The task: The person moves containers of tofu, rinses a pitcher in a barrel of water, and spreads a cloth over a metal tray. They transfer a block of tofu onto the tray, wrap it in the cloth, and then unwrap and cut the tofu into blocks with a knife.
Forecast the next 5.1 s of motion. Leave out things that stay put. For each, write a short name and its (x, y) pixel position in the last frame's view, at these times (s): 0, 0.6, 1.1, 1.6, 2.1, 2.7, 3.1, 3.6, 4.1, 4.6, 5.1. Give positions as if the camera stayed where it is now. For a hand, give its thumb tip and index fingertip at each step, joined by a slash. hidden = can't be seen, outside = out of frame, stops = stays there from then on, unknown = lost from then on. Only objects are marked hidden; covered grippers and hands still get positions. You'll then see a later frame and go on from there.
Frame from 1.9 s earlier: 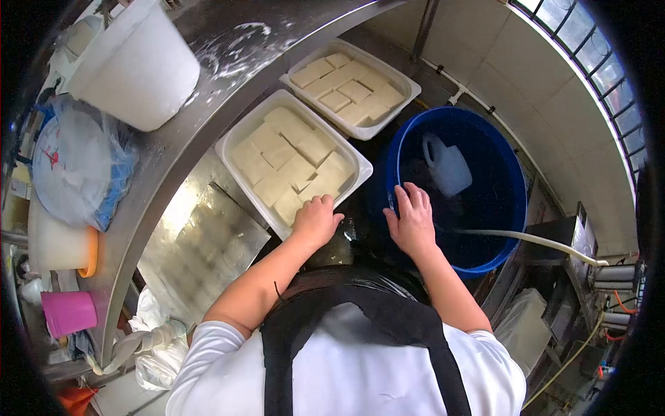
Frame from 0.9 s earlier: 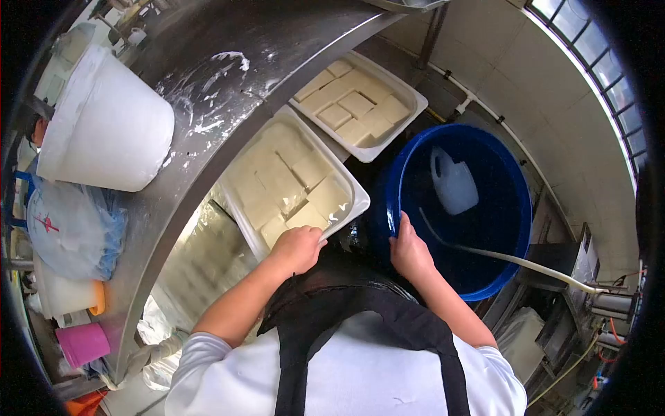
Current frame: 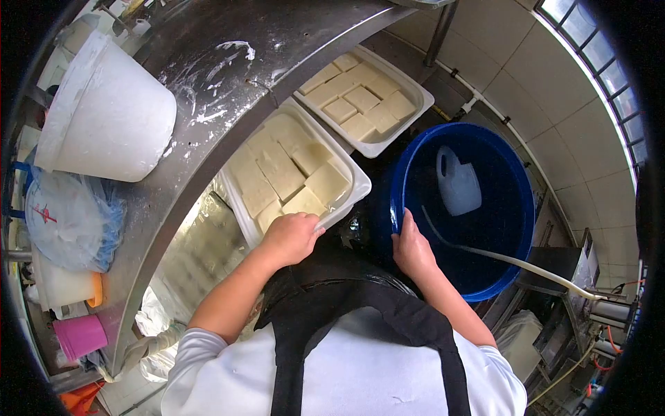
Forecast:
white plastic tub of tofu blocks: (288, 172) (285, 170) (284, 170) (288, 175) (290, 179) (300, 185) (298, 188) (277, 177) (346, 97) (347, 94) (362, 94)
left hand: (323, 229)/(311, 226) (317, 226)/(305, 223) (313, 222)/(299, 220) (323, 232)/(311, 230) (328, 238)/(318, 235) (287, 201)/(273, 186) (248, 195)/(251, 201) (202, 182)/(193, 177) (255, 85)/(255, 83) (272, 103)/(277, 102) (353, 135)/(357, 135)
right hand: (397, 236)/(408, 208) (397, 236)/(409, 208) (397, 236)/(409, 208) (396, 236)/(408, 207) (392, 230)/(407, 202) (337, 165)/(343, 155) (334, 161)/(339, 157) (326, 146)/(334, 150) (401, 105)/(407, 112) (468, 123)/(467, 125) (434, 164)/(435, 171)

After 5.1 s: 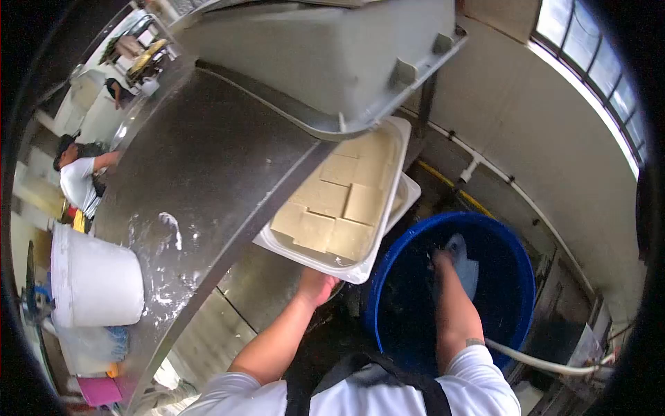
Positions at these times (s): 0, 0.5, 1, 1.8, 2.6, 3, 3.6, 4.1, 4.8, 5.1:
white plastic tub of tofu blocks: (338, 198) (346, 196) (366, 175) (347, 165) stops
white cut-open plastic jug: (462, 268) (459, 280) (452, 278) (436, 308) (317, 325) (286, 343) (350, 325) (403, 389) (396, 398) (507, 337)
flat metal sheet: (213, 335) (213, 335) (213, 335) (213, 335) (205, 358) (212, 351) (217, 343) (224, 322) (224, 313) (224, 313)
left hand: (326, 250)/(334, 243) (338, 242)/(347, 238) (354, 210)/(356, 200) (328, 307)/(333, 308) (250, 360)/(230, 341) (247, 355)/(241, 338) (234, 369)/(248, 357) (225, 359)/(216, 338) (240, 406)/(237, 406) (199, 349)/(193, 342)
right hand: (431, 243)/(434, 249) (429, 285)/(439, 277) (433, 297)/(442, 286) (437, 317)/(450, 294) (213, 387)/(200, 362) (197, 397)/(191, 382) (205, 406)/(188, 393) outside outside outside

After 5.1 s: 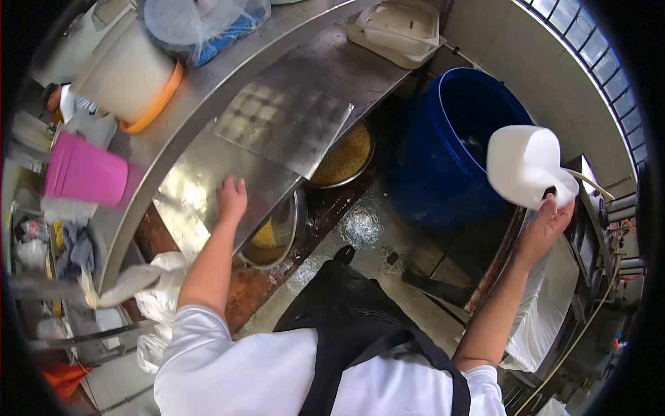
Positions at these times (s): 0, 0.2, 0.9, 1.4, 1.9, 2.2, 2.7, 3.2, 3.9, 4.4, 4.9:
white cut-open plastic jug: (528, 166) (475, 121) stops
white cheesecloth: (545, 307) (545, 307) (545, 307) (545, 307) (545, 307) (545, 307) (546, 313) (558, 329) (544, 309) (554, 308) (541, 275)
left hand: (241, 178)/(233, 174) (248, 136)/(231, 129) (230, 129)/(219, 125) (384, 274)/(389, 262) (475, 381)/(483, 376) (516, 373)/(527, 369) (520, 365)/(524, 358) (527, 377)/(527, 378) (518, 348)/(513, 342) (529, 338)/(525, 340) (545, 261)/(540, 259)
right hand: (553, 198)/(561, 192) (462, 179)/(474, 166) (400, 328)/(406, 330) (381, 373)/(372, 373) (341, 412)/(334, 415) (415, 413)/(414, 412) outside (559, 356)/(555, 354) (549, 331)/(550, 321) (562, 325)/(563, 315) (565, 310)/(569, 300)

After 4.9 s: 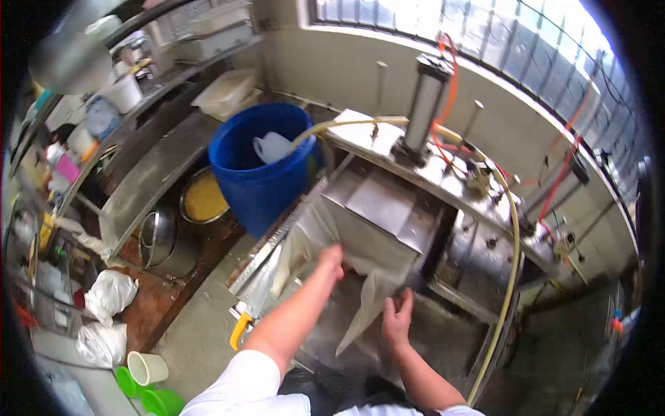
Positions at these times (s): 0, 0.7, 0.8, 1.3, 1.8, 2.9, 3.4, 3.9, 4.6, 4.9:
white cheesecloth: (343, 260) (352, 237) stops
metal mould tray with tofu slab: (473, 279) (473, 279) (473, 279) (473, 279) (473, 279) (421, 359) (426, 357) (434, 350) (453, 336) (453, 336)
long cream rubber hose: (515, 224) (515, 224) (515, 224) (515, 224) (515, 224) (515, 224) (516, 303) (523, 272) (509, 163) (509, 163)
valve lever with black knob: hidden (579, 254) (576, 253) (570, 248) (569, 242) hidden hidden hidden hidden hidden
left hand: (341, 241)/(343, 243) (365, 276)/(361, 278) (376, 323)/(377, 299) (294, 285)/(284, 267) (351, 363)/(346, 353) (371, 374)/(360, 367) (375, 376)/(364, 365) (387, 365)/(375, 360) (249, 334)/(229, 323) (222, 343)/(222, 339)
right hand: (387, 298)/(406, 287) (578, 246)/(584, 243) (578, 242)/(580, 241) (570, 239)/(568, 243) (428, 338)/(435, 328) (456, 389)/(469, 382) (504, 368)/(520, 366) (503, 362)/(518, 358) (328, 372)/(329, 364) (227, 347)/(232, 344)

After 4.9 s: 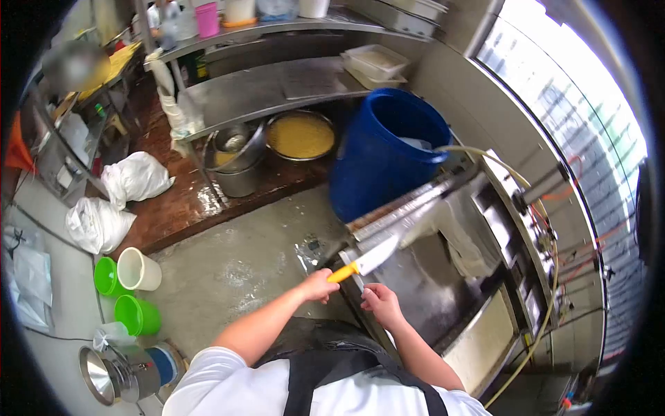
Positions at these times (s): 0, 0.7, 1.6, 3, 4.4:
white cut-open plastic jug: (416, 145) (416, 145) (416, 145) (395, 120) (368, 94)
knife with yellow handle: (361, 264) (245, 151) (234, 102) (237, 96) (237, 96)
left hand: (339, 284)/(335, 280) (244, 172)/(246, 177) (236, 107)/(228, 111) (288, 111)/(266, 98) (273, 116)/(272, 97)
right hand: (365, 288)/(363, 287) (312, 216)/(314, 215) (314, 144)/(320, 148) (391, 117)/(394, 125) (392, 92)/(391, 102)

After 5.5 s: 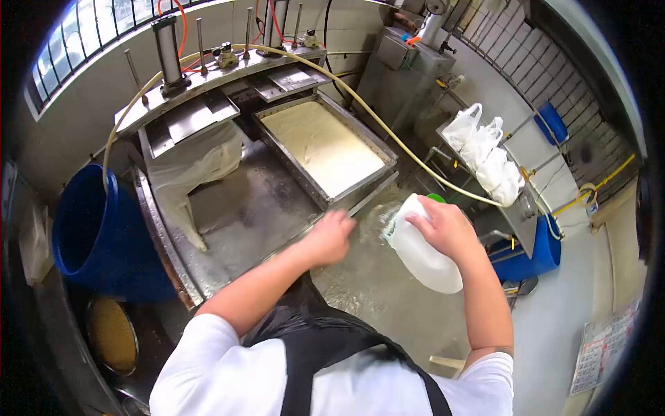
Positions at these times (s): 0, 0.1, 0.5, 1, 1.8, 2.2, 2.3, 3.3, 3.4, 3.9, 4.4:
white cut-open plastic jug: (424, 245) (420, 218) (427, 137) (266, 133) (210, 236) stops
thin wet tofu wrapping cloth: (323, 147) (323, 147) (323, 147) (323, 147) (334, 138) (330, 148) (330, 148) (325, 152) (328, 154) (346, 142) (321, 176)
left hand: (345, 237)/(351, 220) (345, 193)/(351, 177) (342, 173)/(336, 155) (343, 176)/(328, 155) (356, 168)/(349, 171) (314, 177)/(296, 180) (313, 181)/(302, 186) (327, 189)/(313, 194) (329, 182)/(310, 184) (369, 172)/(364, 182) (294, 220)/(299, 220)
right hand: (412, 216)/(419, 201) (398, 191)/(408, 182) (367, 148)/(375, 138) (289, 85)/(283, 79) (380, 150)/(377, 151) (381, 182)/(376, 169) (383, 183)/(377, 171) (308, 92)/(305, 92) (321, 112)/(318, 110) (384, 171)/(381, 173) (367, 191)/(358, 193)

